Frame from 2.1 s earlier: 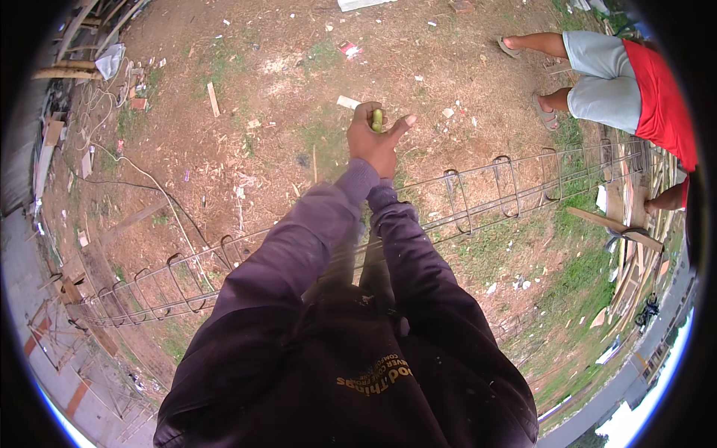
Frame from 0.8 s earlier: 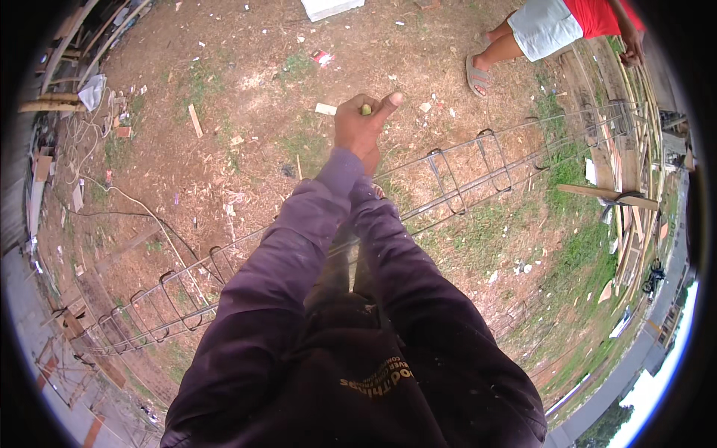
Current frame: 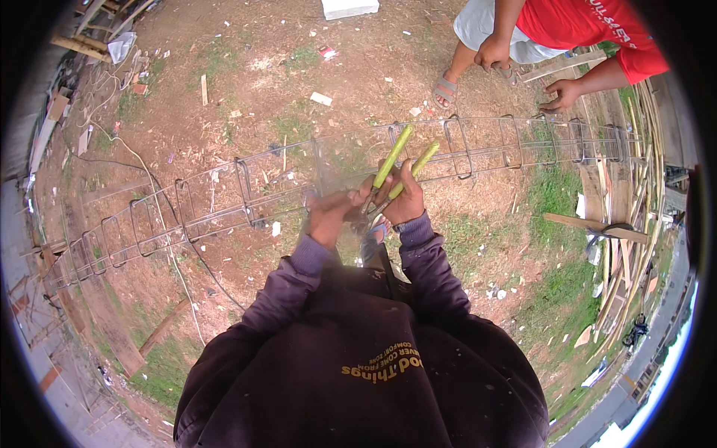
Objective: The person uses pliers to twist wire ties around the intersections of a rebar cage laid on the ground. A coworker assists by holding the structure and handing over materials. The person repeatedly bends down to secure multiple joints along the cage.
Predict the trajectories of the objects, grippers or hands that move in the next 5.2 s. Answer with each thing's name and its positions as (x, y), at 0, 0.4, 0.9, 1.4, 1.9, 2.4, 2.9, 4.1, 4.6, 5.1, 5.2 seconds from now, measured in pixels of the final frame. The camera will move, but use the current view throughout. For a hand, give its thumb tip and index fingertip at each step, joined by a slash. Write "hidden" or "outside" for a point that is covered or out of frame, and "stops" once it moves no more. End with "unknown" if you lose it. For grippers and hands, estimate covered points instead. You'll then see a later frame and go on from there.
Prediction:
pliers with yellow-green handles: (392, 177) (467, 247) (408, 242) (405, 241) (419, 230) (439, 229) (406, 215) (409, 87) (403, 93) (398, 92) (397, 89)
left hand: (351, 194)/(357, 196) (371, 213)/(379, 207) (370, 238)/(384, 234) (390, 250)/(390, 256) (395, 233)/(395, 224) (413, 239)/(417, 236) (389, 235)/(394, 223) (350, 166)/(354, 168) (353, 169)/(352, 159) (365, 152)/(351, 141) (365, 149)/(352, 141)
right hand: (417, 161)/(384, 173) (460, 240)/(457, 224) (393, 248)/(393, 247) (398, 253)/(393, 247) (406, 239)/(408, 226) (425, 229)/(427, 224) (396, 226)/(394, 226) (403, 81)/(407, 70) (397, 89)/(396, 80) (391, 84)/(389, 84) (388, 78)/(387, 83)

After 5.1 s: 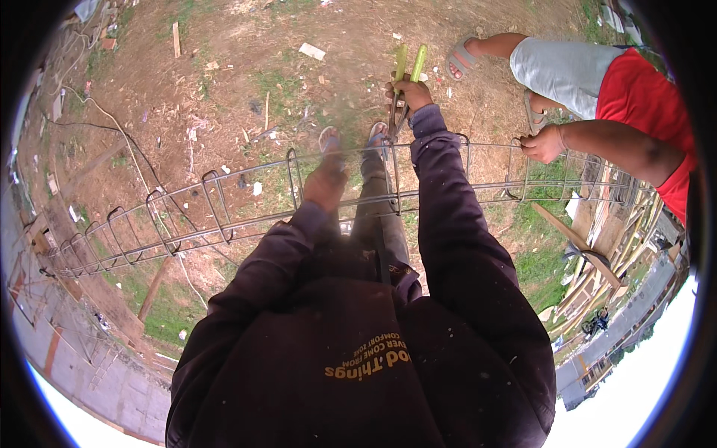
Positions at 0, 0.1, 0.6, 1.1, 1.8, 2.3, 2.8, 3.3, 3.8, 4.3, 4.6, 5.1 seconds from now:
pliers with yellow-green handles: (403, 90) (403, 89) (413, 132) (415, 131) (441, 119) (423, 109) (428, 112) (426, 78) (413, 93) (433, 157) (474, 134) (505, 195)
thin tie wire: hidden hidden hidden hidden hidden (453, 75) (481, 109) (440, 36) (404, 18) hidden hidden hidden
left hand: (349, 172)/(335, 152) (349, 172)/(336, 154) (430, 169)/(426, 115) (433, 149)/(439, 129) (458, 144)/(449, 132) (461, 112)/(446, 107) (470, 115)/(447, 101) (469, 85)/(453, 84) (449, 44)/(438, 51) (386, 158)/(394, 180) (346, 195)/(361, 219) (258, 234)/(287, 255)
right hand: (395, 80)/(394, 75) (394, 72)/(391, 77) (389, 125)/(391, 131) (384, 136)/(392, 120) (429, 148)/(441, 124) (385, 122)/(392, 111) (382, 111)/(392, 104) (384, 110)/(394, 103) (384, 108)/(387, 103) (436, 149)/(420, 129) (473, 145)/(479, 113) (486, 196)/(491, 184)

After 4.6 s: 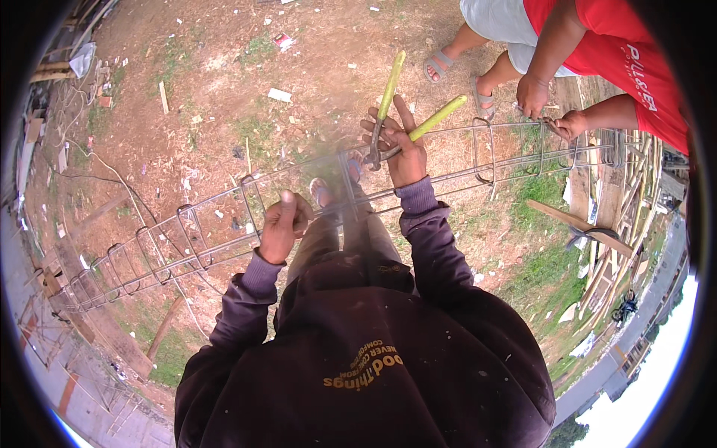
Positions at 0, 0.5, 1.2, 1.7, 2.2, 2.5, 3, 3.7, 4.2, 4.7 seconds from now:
pliers with yellow-green handles: (394, 121) (447, 173) (464, 222) (496, 234) (567, 226) (559, 186) (545, 201) (425, 94) (418, 98) (442, 104)
left hand: (275, 195)/(299, 218) (215, 241)/(241, 259) (400, 214)/(419, 237) (450, 200)/(471, 219) (439, 206)/(445, 208) (384, 217)/(388, 216) (371, 224)/(375, 222) (312, 199)/(316, 202) (344, 135)/(343, 136) (456, 121)/(449, 102)
right hand: (393, 130)/(399, 102) (425, 178)/(430, 167) (447, 249)/(443, 240) (483, 251)/(482, 244) (559, 216)/(554, 218) (552, 179)/(549, 184) (543, 192)/(537, 192) (420, 90)/(428, 72) (415, 85)/(408, 88) (410, 125)/(413, 110)

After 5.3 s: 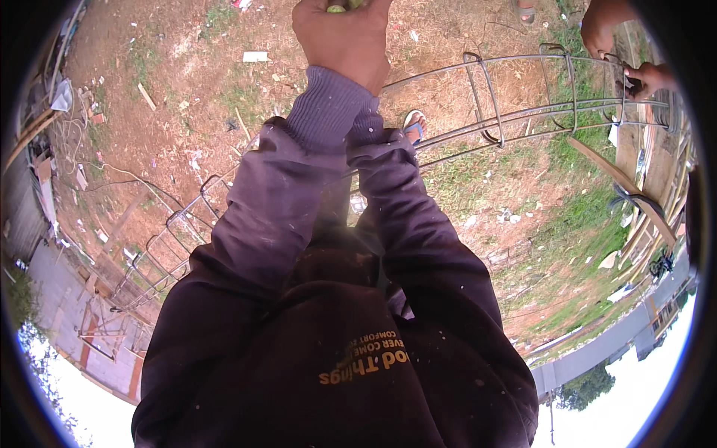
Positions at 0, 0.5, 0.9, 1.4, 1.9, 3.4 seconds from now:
pliers with yellow-green handles: (345, 8) (409, 123) (345, 47) (327, 8) (358, 14) (487, 172)
left hand: outside (445, 82)/(414, 86) outside outside (404, 20)/(392, 16) (295, 144)/(294, 123)
right hand: (322, 56)/(346, 44) (330, 69)/(346, 65) (310, 78)/(322, 58) (319, 53)/(341, 50) (319, 67)/(343, 49) (460, 167)/(468, 149)

